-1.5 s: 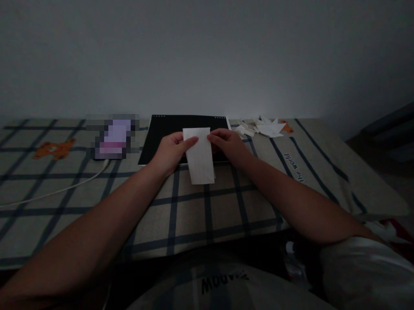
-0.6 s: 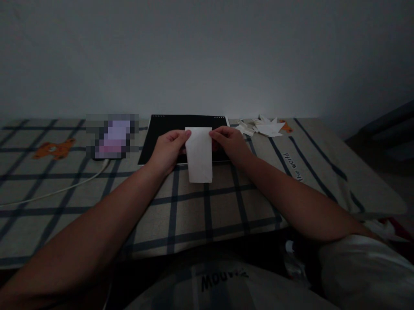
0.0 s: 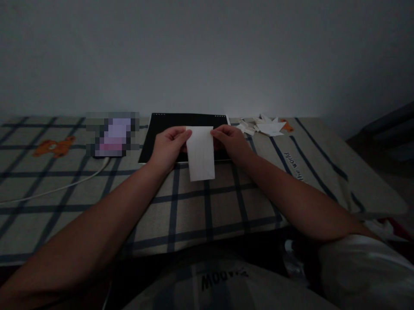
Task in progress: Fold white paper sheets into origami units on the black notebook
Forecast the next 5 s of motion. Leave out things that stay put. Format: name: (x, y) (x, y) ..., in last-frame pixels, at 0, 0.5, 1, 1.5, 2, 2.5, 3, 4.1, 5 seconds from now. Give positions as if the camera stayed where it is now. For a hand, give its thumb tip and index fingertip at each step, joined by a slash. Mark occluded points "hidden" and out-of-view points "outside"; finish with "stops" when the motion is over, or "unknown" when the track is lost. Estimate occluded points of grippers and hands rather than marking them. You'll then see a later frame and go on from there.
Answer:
white paper sheet: (201, 153) (200, 152) (200, 151) (204, 151) (204, 145) (198, 138) (200, 138) (197, 141) (203, 133)

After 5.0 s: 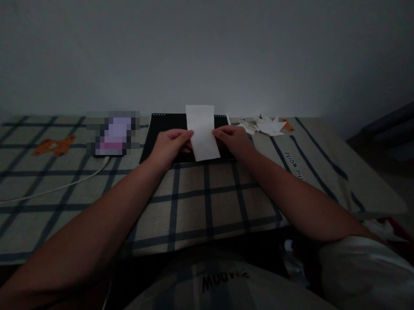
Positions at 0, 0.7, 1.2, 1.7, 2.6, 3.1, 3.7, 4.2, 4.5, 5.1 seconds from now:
white paper sheet: (203, 133) (203, 130) (196, 124) (200, 120) (200, 114) (198, 114) (200, 116) (201, 121) (201, 131) (199, 138)

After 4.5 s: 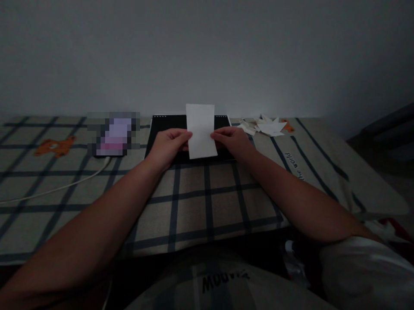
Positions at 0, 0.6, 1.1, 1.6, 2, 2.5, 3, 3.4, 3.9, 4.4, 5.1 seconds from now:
white paper sheet: (201, 131) (200, 138) (200, 143) (200, 147) (200, 150) (204, 147) (202, 138) (203, 131) (204, 125) (203, 121) (207, 117)
left hand: (193, 134)/(191, 136) (192, 131)/(189, 134) (193, 130)/(189, 134) (191, 129)/(189, 131) (189, 129)/(185, 130) (189, 122)/(187, 130) (193, 132)/(192, 134) (194, 132)/(193, 134) (196, 134)/(196, 135) (195, 133)/(195, 137) (196, 139)/(197, 140)

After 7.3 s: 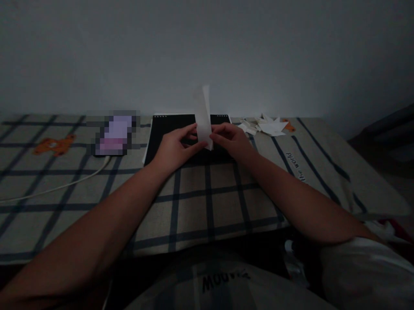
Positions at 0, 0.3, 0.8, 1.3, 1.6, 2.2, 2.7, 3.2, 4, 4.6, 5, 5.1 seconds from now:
white paper sheet: (204, 117) (205, 118) (207, 123) (202, 132) (202, 136) (201, 134) (200, 139) (203, 135) (203, 130) (201, 129) (200, 129) (199, 133)
left hand: (207, 145)/(202, 126) (210, 149)/(204, 126) (194, 134)/(197, 133) (180, 133)/(179, 139) (181, 140)/(178, 140) (199, 151)/(202, 145) (199, 154)/(199, 139) (201, 159)/(202, 151) (194, 142)/(198, 130) (215, 163)/(208, 142) (212, 159)/(206, 141) (211, 156)/(204, 141)
right hand: (206, 136)/(213, 137) (205, 141)/(207, 132) (215, 129)/(218, 130) (218, 137)/(220, 144) (218, 144)/(219, 148) (210, 152)/(208, 143) (206, 161)/(200, 152) (210, 157)/(203, 154) (216, 139)/(208, 133) (217, 138)/(207, 133) (211, 142)/(203, 135) (210, 142)/(203, 135)

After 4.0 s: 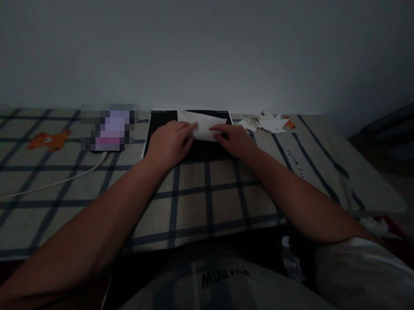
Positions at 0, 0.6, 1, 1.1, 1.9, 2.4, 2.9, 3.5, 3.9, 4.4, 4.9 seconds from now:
white paper sheet: (202, 127) (200, 125) (199, 125) (199, 129) (200, 138) (208, 147) (207, 146) (205, 143) (205, 141) (206, 148) (206, 147)
left hand: (193, 138)/(198, 126) (214, 160)/(208, 138) (212, 156)/(205, 138) (210, 153)/(203, 138) (195, 142)/(192, 140) (200, 145)/(203, 146) (199, 144)/(202, 135) (199, 143)/(198, 132) (198, 145)/(198, 133) (195, 143)/(196, 136) (195, 143)/(196, 135)
right hand: (216, 136)/(207, 130) (216, 134)/(206, 130) (210, 139)/(203, 132) (210, 138)/(203, 131) (206, 146)/(199, 142) (207, 144)/(200, 137) (206, 147)/(200, 135) (206, 144)/(200, 134) (206, 140)/(200, 133) (208, 148)/(200, 140) (208, 146)/(200, 139)

